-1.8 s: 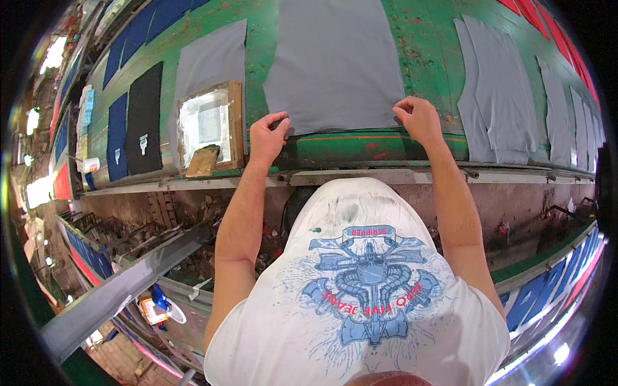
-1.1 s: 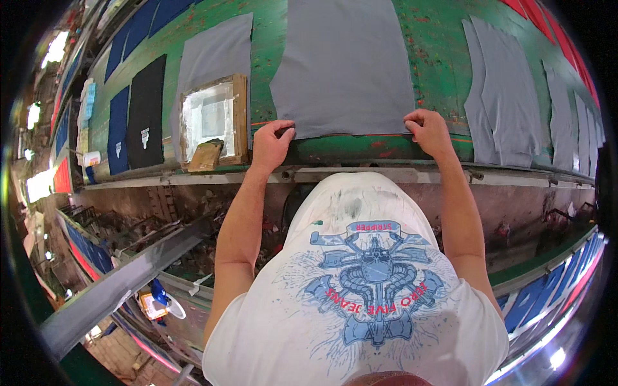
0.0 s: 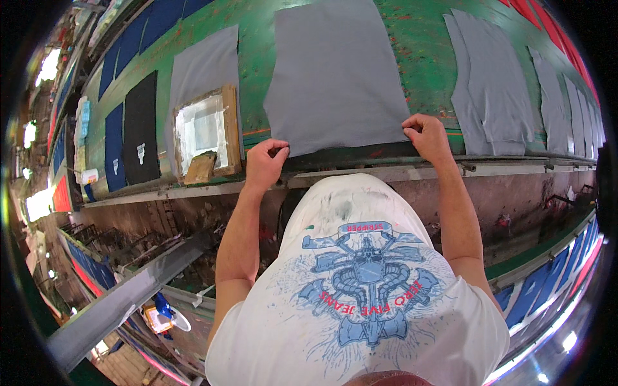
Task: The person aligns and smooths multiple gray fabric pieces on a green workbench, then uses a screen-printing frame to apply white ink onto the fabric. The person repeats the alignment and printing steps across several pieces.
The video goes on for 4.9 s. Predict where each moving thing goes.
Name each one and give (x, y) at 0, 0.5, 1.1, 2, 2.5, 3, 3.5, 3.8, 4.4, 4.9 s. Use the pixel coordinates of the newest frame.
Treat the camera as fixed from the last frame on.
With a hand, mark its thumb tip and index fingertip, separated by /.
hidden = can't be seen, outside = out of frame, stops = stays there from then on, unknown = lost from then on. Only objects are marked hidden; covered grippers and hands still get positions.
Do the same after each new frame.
gray fabric piece: (333, 77) (341, 68) (347, 66) (320, 79) stops
gray fabric piece: (496, 82) (496, 82) (496, 82) (510, 82) (528, 124) (470, 5) (408, 54) (413, 56) stops
gray fabric piece: (464, 96) (464, 96) (464, 96) (464, 96) (464, 96) (464, 96) (464, 96) (464, 96) (488, 81) (531, 97)
left hand: (286, 150)/(285, 146) (326, 118)/(315, 89) (374, 95)/(372, 67) (488, 110)/(485, 109) (503, 150)/(503, 136) outside (355, 95)/(346, 87) (377, 109)/(371, 88) (490, 145)/(488, 127) (508, 132)/(521, 124)
right hand: (405, 131)/(404, 126) (401, 132)/(401, 129) (439, 145)/(442, 140) (487, 135)/(484, 135) (556, 129)/(551, 124) (533, 44)/(531, 46) (457, 93)/(453, 84) (501, 125)/(502, 120) (526, 126)/(524, 132) (574, 122)/(572, 123)

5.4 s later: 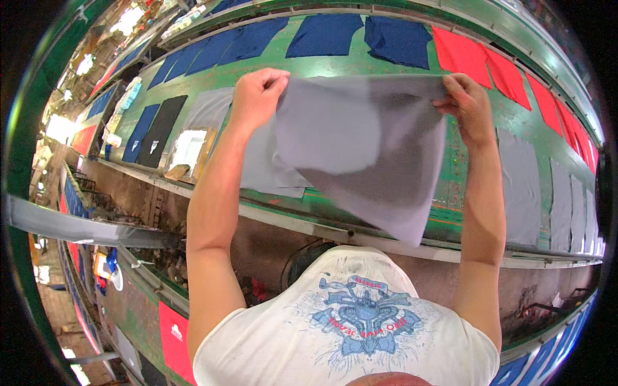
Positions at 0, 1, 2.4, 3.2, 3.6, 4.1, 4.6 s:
gray fabric piece: (362, 150) (320, 121) (320, 130) (314, 121) (312, 106) (375, 116) (440, 80)
left hand: (283, 74)/(285, 72) (283, 174)/(283, 172) (277, 178)/(270, 175) (291, 153)/(293, 153) (289, 116)/(288, 118) (290, 51)/(278, 65) (351, 19)/(349, 20)
right hand: (450, 76)/(445, 82) (383, 176)/(380, 167) (380, 188)/(387, 187) (338, 195)/(339, 193) (397, 150)/(399, 146) (519, 120)/(519, 100) (505, 71)/(499, 64)

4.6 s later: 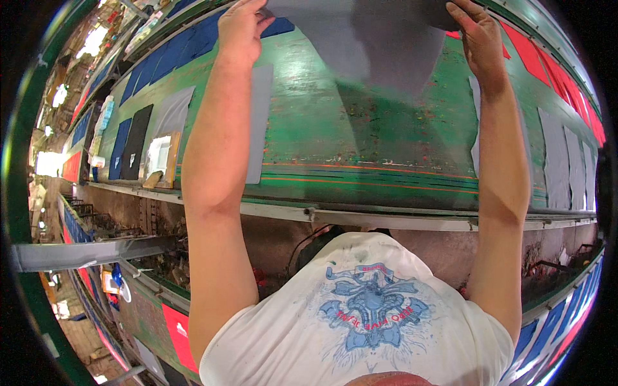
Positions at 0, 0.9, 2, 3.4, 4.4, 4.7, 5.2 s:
gray fabric piece: (372, 34) (377, 107) (376, 133) (383, 127) stops
gray fabric piece: (477, 130) (477, 130) (477, 130) (477, 130) (521, 152) (514, 152) (522, 145)
left hand: outside (320, 147)/(315, 132) (322, 183)/(318, 165) (404, 163)/(402, 132) (483, 167)/(487, 144) (483, 145)/(476, 121) (483, 191)/(483, 179)
right hand: (452, 8)/(444, 2) (419, 158)/(416, 145) (428, 186)/(427, 172) (439, 189)/(442, 180) (522, 196)/(524, 199) (520, 198)/(522, 201) (538, 147)/(537, 137)

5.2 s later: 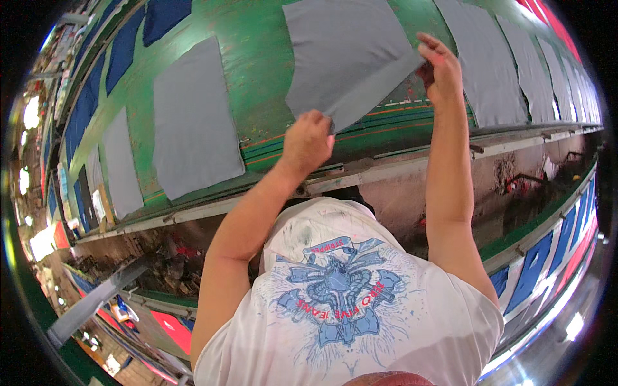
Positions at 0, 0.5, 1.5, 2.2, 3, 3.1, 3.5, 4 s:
gray fabric piece: (350, 60) (334, 68) (305, 84) (307, 77) (293, 64) stops
left hand: (333, 136)/(328, 122) outside (261, 154)/(252, 135) (281, 146)/(267, 117) (288, 112)/(267, 82) (247, 137)/(229, 108) (163, 198)/(160, 182) (159, 223)/(158, 212)

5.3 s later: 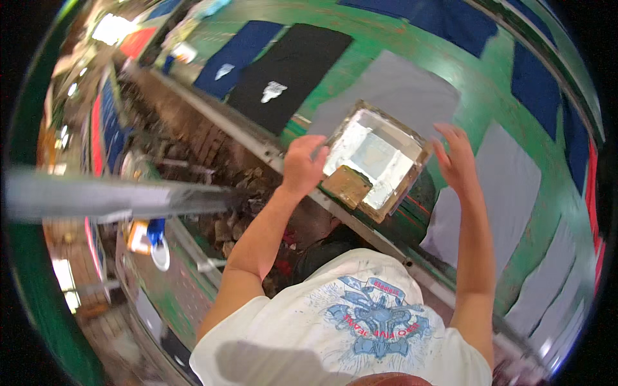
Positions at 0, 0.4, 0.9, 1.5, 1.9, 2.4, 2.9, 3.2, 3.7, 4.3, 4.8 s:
wooden screen-printing frame: (373, 159) (374, 160) (375, 157) (380, 132) (400, 143) (395, 149) (395, 150) (395, 152) (397, 149) (400, 153) (399, 147)
wooden squeegee: (347, 186) (351, 189) (348, 188) (350, 173) (374, 181) (370, 184) (371, 185) (373, 185) (375, 181) (373, 180) (383, 172)
left hand: (325, 149)/(322, 140) (337, 152)/(337, 131) (333, 154)/(335, 136) (328, 130)/(327, 113) (353, 142)/(357, 130) (348, 143)/(353, 133) (350, 143)/(355, 132) (351, 145)/(358, 131) (361, 145)/(363, 117) (362, 145)/(364, 118) (362, 140)/(370, 115)
right hand: (436, 142)/(439, 127) (396, 108)/(404, 118) (401, 95)/(409, 110) (421, 198)/(422, 181) (422, 205)/(435, 188) (414, 207)/(432, 197) (411, 212)/(432, 198) (417, 211)/(436, 198) (404, 187)/(404, 167) (391, 189)/(391, 161) (391, 196)/(388, 171)

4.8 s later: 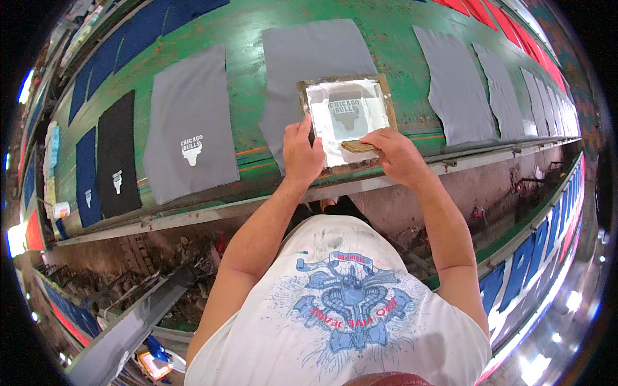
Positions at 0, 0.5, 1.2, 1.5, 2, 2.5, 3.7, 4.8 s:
wooden screen-printing frame: (348, 122) (347, 123) (346, 126) (344, 126) (347, 124) (349, 124) (332, 103) (339, 117)
wooden squeegee: (359, 147) (350, 127) (342, 120) (354, 155) (355, 161) (357, 165) (343, 146) (352, 155)
left hand: (316, 139)/(307, 116) (314, 140)/(308, 121) (303, 143)/(302, 124) (307, 141)/(301, 123) (307, 144)/(299, 126) (310, 149)/(301, 132) (290, 132)/(283, 119) (297, 139)/(288, 121)
right hand: (379, 156)/(364, 143) (367, 139)/(351, 125) (356, 129)/(342, 116) (363, 168)/(349, 153) (343, 82)/(341, 72) (324, 60)/(335, 70) (389, 144)/(389, 122) (370, 176)/(361, 151)

